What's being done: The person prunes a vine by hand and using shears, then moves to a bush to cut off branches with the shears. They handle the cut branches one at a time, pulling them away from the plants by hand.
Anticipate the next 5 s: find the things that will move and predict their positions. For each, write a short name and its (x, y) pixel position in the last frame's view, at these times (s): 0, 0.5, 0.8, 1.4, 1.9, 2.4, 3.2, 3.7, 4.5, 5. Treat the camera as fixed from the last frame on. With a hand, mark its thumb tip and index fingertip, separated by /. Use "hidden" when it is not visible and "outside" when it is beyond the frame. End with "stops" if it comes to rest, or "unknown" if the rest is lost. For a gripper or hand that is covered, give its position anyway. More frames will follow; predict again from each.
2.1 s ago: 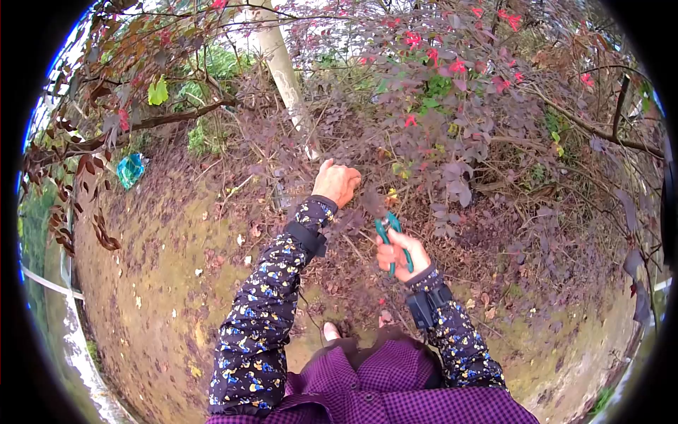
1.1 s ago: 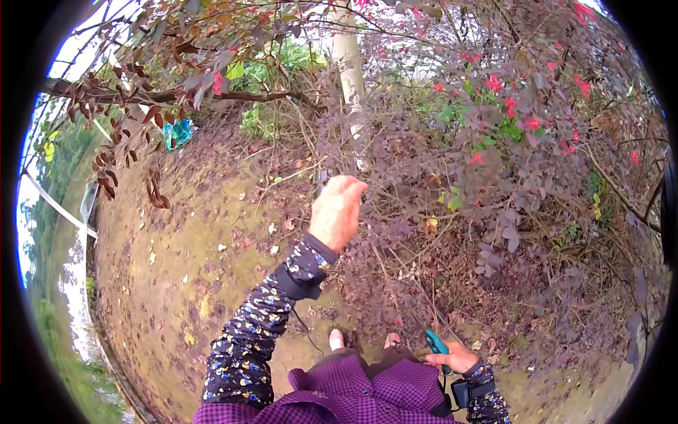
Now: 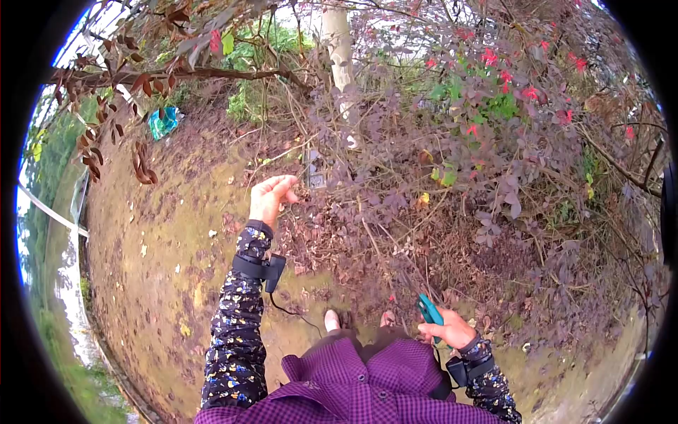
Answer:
teal-handled pruning shears: (428, 308) (430, 326) (437, 335) (440, 339) (437, 311) (447, 312) (449, 338) (440, 329) (436, 324) (439, 321)
left hand: (289, 179)/(295, 175) (367, 227)/(361, 202) (347, 275)/(341, 274) (381, 222)/(386, 212) (362, 214)/(365, 209) (351, 247)/(354, 245) (394, 243)/(391, 254) (329, 272)/(328, 274) (380, 253)/(381, 253) (393, 253)/(386, 245)
right hand: (422, 325)/(421, 317) (424, 342)/(430, 331) (431, 348)/(441, 340) (435, 353)/(445, 344) (432, 327)/(440, 319) (442, 327)/(450, 318) (443, 354)/(450, 353) (434, 344)/(442, 341) (431, 339)/(439, 337) (434, 337)/(441, 335)

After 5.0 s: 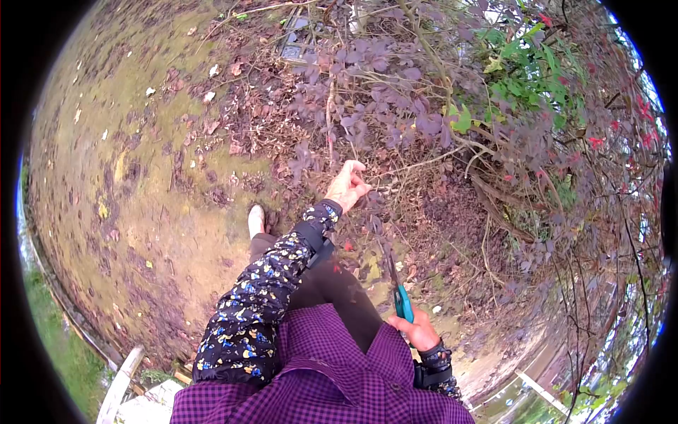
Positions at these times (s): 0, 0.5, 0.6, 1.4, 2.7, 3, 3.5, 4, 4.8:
teal-handled pruning shears: (400, 297) (424, 251) (425, 252) (418, 221) (395, 309) (406, 310) (401, 310) (400, 310) (405, 296)
left hand: (369, 185)/(364, 169) (358, 199)/(367, 179) (353, 198)/(364, 179) (354, 204)/(364, 188) (377, 179)/(384, 159) (380, 205)/(396, 192) (268, 215)/(261, 215) (420, 178)/(418, 174) (364, 143)/(362, 147)
right hand: (391, 316)/(396, 313) (413, 269)/(414, 267) (413, 270)/(415, 269) (404, 233)/(410, 237) (386, 320)/(388, 329) (399, 317)/(391, 324) (394, 318)/(388, 326) (391, 316)/(386, 324) (395, 300)/(391, 310)

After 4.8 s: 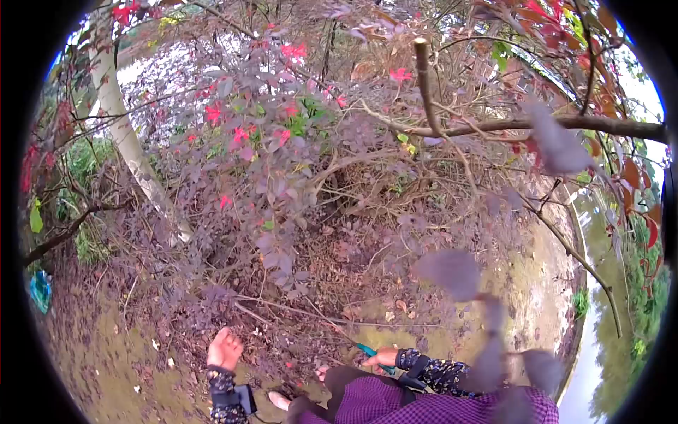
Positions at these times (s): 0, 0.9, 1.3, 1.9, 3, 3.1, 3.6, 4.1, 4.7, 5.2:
teal-handled pruning shears: (368, 351) (443, 394) (455, 378) (468, 327) (466, 328) (466, 327) (462, 330) (467, 330) (497, 292) (525, 249)
left hand: (223, 327)/(225, 329) outside outside (512, 344)/(510, 338) (509, 218)/(507, 211) (503, 215)/(499, 216) (424, 342)/(421, 334) (474, 348)/(470, 352) (518, 272)/(516, 267) (491, 211)/(480, 214)
right hand: (363, 361)/(375, 366) (440, 401)/(442, 402) (450, 385)/(451, 387) (464, 335)/(469, 340) (464, 335)/(468, 342) (464, 333)/(468, 340) (460, 339)/(463, 344) (465, 339)/(469, 344) (498, 302)/(492, 300) (525, 259)/(520, 252)

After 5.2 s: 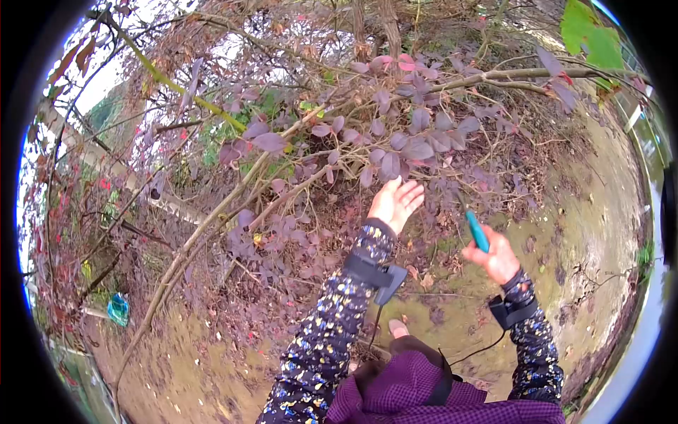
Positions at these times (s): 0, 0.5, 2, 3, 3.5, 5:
teal-handled pruning shears: (475, 228) (428, 194) (430, 308) (416, 326) (405, 326) (345, 336)
long woody branch with purple leaves: (207, 225) (207, 225) (207, 225) (207, 225) (247, 260) (271, 323)
left hand: (396, 170)/(401, 173) (378, 189)/(382, 193) (357, 268)/(356, 257) (235, 320)/(221, 316) (228, 339)/(224, 331) (244, 370)/(243, 358)
right hand: (466, 249)/(471, 231) (431, 200)/(426, 190) (425, 323)/(439, 328) (410, 338)/(422, 344) (397, 340)/(410, 344) (371, 349)/(370, 336)

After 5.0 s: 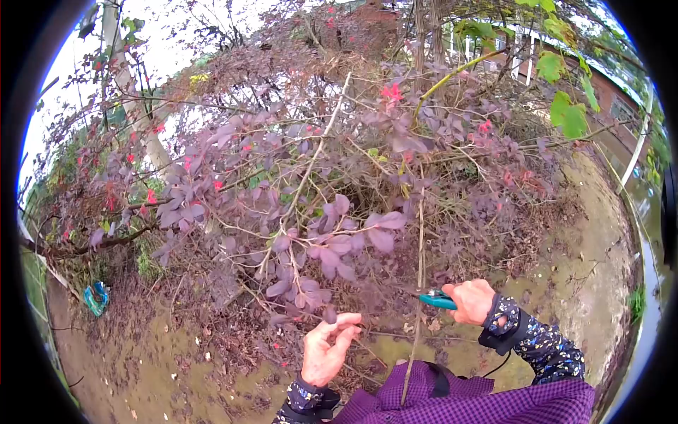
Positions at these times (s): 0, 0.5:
left hand: (353, 329)/(357, 315) (385, 182)/(396, 195)

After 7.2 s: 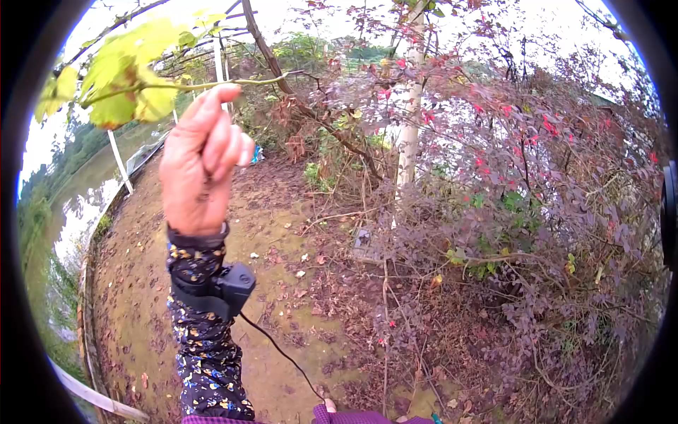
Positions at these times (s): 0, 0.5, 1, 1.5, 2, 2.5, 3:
teal-handled pruning shears: (435, 418) (433, 413) (430, 409) (419, 278) (329, 218) (328, 226) (310, 243)
green leafy vine shoot: (159, 87) (243, 186) (294, 235) (278, 238) (278, 242) (282, 245) (273, 247)

